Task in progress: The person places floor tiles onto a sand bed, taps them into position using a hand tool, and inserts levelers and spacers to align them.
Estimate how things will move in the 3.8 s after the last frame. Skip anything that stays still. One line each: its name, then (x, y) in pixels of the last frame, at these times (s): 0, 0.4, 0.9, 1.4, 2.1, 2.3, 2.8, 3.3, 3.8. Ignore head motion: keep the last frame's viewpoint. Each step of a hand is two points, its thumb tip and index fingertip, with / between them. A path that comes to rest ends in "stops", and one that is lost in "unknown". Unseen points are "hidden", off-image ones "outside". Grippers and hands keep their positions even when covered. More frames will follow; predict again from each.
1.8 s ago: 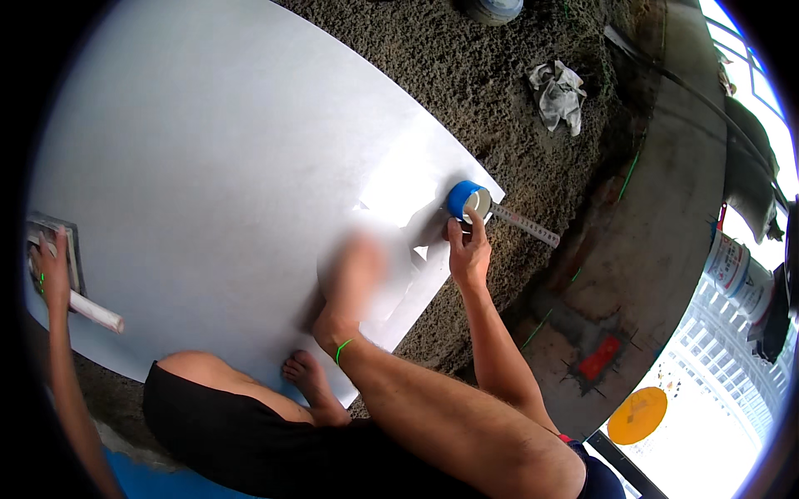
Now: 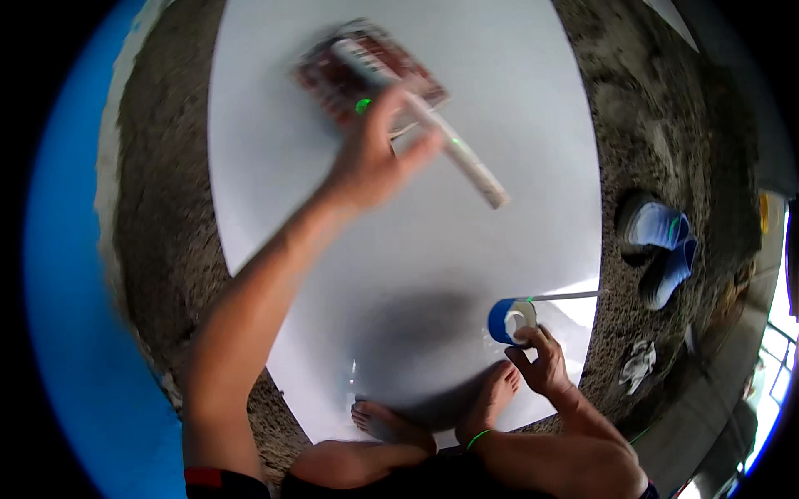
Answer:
red tile beater with white handle: (372, 85) (375, 76) (375, 76) (375, 76) (375, 76) (375, 76) (376, 89) (421, 146) (505, 93)
blue-taped pipe gauge with steel ruler: (512, 321) (394, 383) (341, 442) (342, 440) (340, 449) (339, 440) (305, 417) (259, 379) (335, 148)
left hand: (429, 147)/(416, 98) (402, 417)/(367, 361) (354, 440)/(328, 454) (371, 440)/(342, 457) (367, 446)/(335, 454) (376, 410)/(348, 416) (371, 395)/(370, 396) (256, 380)/(250, 378) (324, 162)/(310, 150)
right hand: (511, 351)/(519, 336) (421, 398)/(414, 389) (416, 365)/(409, 358) (398, 352)/(394, 346) (432, 234)/(425, 206) (458, 136)/(476, 83) (434, 161)/(448, 144) (470, 205)/(471, 222) (541, 138)/(540, 140)

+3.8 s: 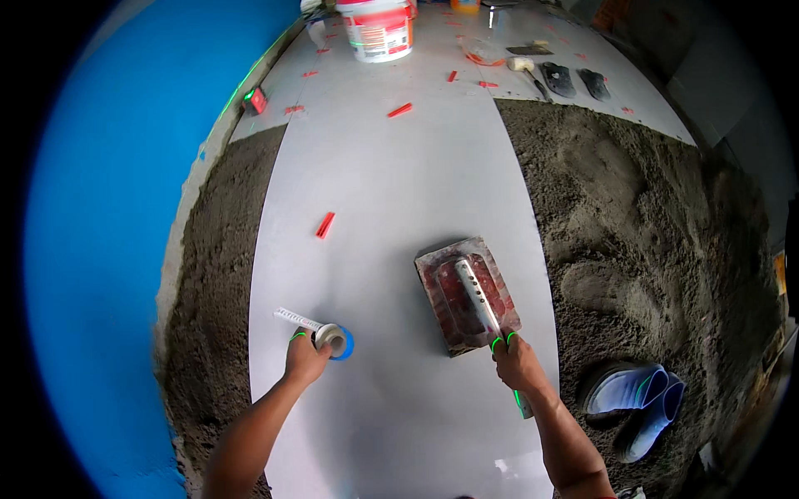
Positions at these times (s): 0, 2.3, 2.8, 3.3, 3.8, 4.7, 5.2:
red tile beater with white handle: (468, 297) (481, 219) (472, 207) (450, 165) stops
blue-taped pipe gauge with steel ruler: (332, 342) (381, 129) stops
left hand: (329, 345)/(321, 332) (363, 116)/(344, 108) (349, 113)/(334, 109) (346, 116)/(330, 110) (347, 113)/(330, 107) (352, 112)/(333, 105) (355, 109)/(334, 106)
right hand: (492, 337)/(498, 336) (503, 252)/(512, 256) (481, 222)/(500, 241) (489, 121)/(496, 110) (485, 112)/(479, 111) (398, 114)/(390, 111) (402, 101)/(402, 98)

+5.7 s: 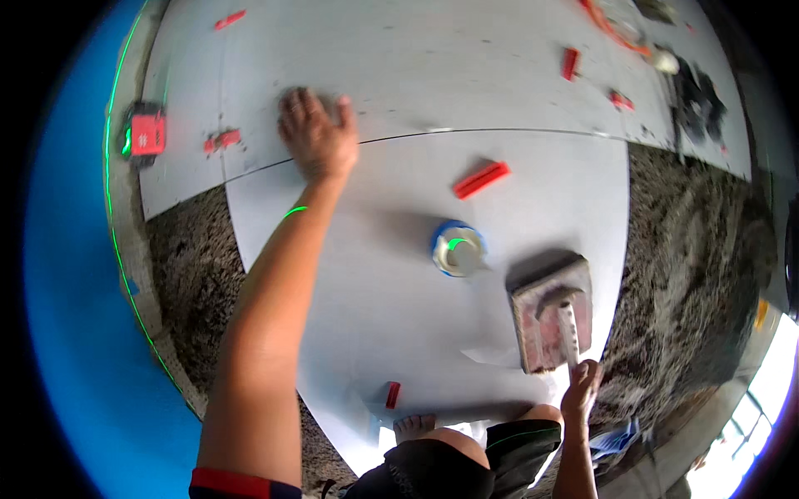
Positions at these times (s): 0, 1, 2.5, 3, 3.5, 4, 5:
red tile beater with white handle: (553, 316) (533, 368) (507, 416) (526, 414) (518, 399) (509, 376) (560, 335)
blue-taped pipe gauge with steel ruler: (457, 248) (457, 248) (459, 249) (472, 100) (456, 23) stops
left hand: (347, 102)/(307, 90) (329, 165)/(311, 139) (408, 253)/(442, 215) (446, 83)/(444, 76) (376, 196)/(371, 141) (401, 204)/(391, 141) (406, 205)/(398, 140)
right hand: (582, 360)/(584, 362) (545, 415)/(532, 419) (506, 454)/(492, 456) (511, 442)/(493, 445) (510, 442)/(484, 446) (500, 428)/(487, 430) (556, 394)/(543, 396)

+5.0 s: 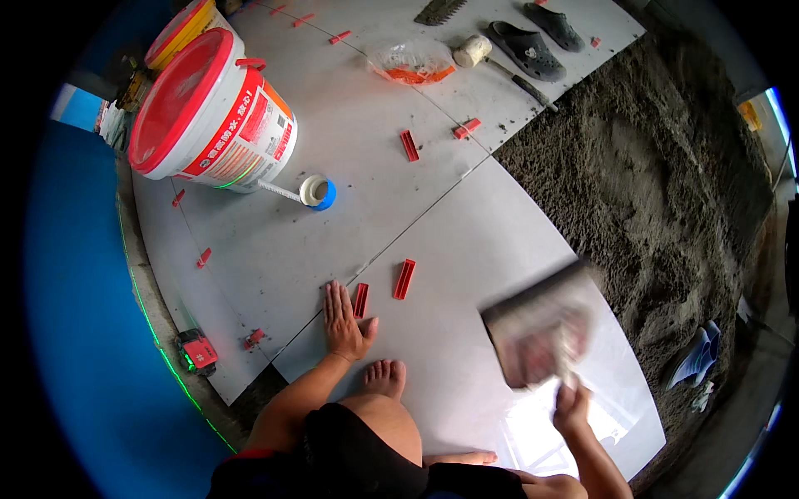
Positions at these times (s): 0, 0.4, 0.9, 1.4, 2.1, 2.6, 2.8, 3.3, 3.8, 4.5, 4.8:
red tile beater with white handle: (543, 327) (599, 299) (517, 338) hidden (605, 493) (531, 417) (643, 497) (548, 438) (573, 489) (554, 430) (651, 460)
left hand: (374, 319)/(340, 287) (367, 322)/(332, 290) (354, 314)/(321, 271) (538, 311)/(570, 285) unknown
right hand: (555, 375)/(555, 381) (597, 379)/(581, 381) (529, 379)/(526, 399) unknown

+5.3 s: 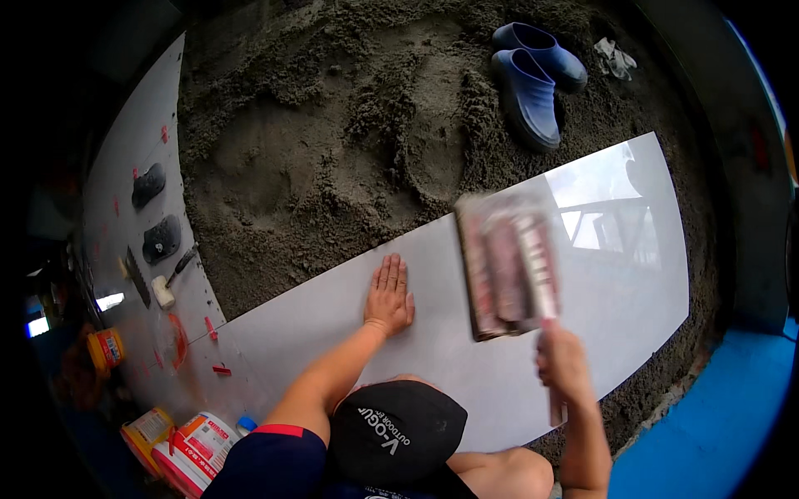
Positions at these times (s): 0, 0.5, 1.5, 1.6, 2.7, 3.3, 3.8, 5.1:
red tile beater with white handle: (508, 262) (477, 281) (492, 295) (488, 296) (533, 376) (524, 409) (667, 454) (761, 325)
left hand: (413, 296)/(403, 261) (413, 294)/(403, 259) (420, 297)/(410, 260) (419, 297)/(409, 261) (406, 288)/(403, 255) (490, 276)/(503, 241) (483, 271)/(496, 235) (486, 282)/(496, 237)
right hand: (563, 326)/(548, 355) (525, 327)/(520, 351) (521, 333)/(519, 350) (517, 329)/(514, 349) (513, 412)/(501, 420) (505, 436)/(486, 442) (604, 470)/(582, 462) (742, 352)/(724, 339)

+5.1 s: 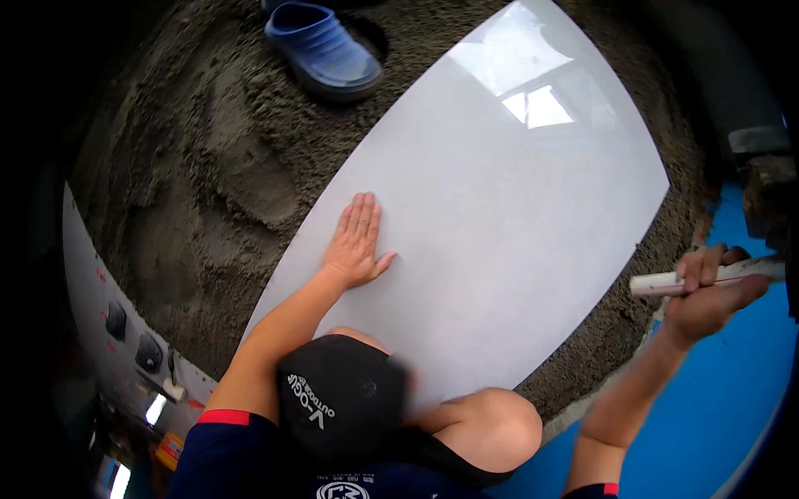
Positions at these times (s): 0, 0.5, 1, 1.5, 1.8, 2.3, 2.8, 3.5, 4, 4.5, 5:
red tile beater with white handle: (768, 231) (633, 33) (483, 182) (495, 279) (526, 256) (708, 250) (776, 218) (776, 184) (572, 188) (509, 187) hidden
left hand: (390, 257)/(374, 208) (388, 257)/(367, 210) (395, 259)/(375, 209) (379, 262)/(356, 214) (437, 200)/(418, 149) (436, 190)/(429, 140) (430, 198)/(432, 146) (429, 201)/(425, 150) unknown
right hand: (745, 274)/(712, 252) (699, 176)/(656, 209) (549, 234)/(543, 277) (497, 327)/(486, 346) (541, 311)/(524, 333) (657, 306)/(630, 300) (763, 294)/(740, 295) (779, 260)/(755, 265) (595, 250)/(577, 278) (509, 250)/(513, 248) (725, 97)/(697, 92)

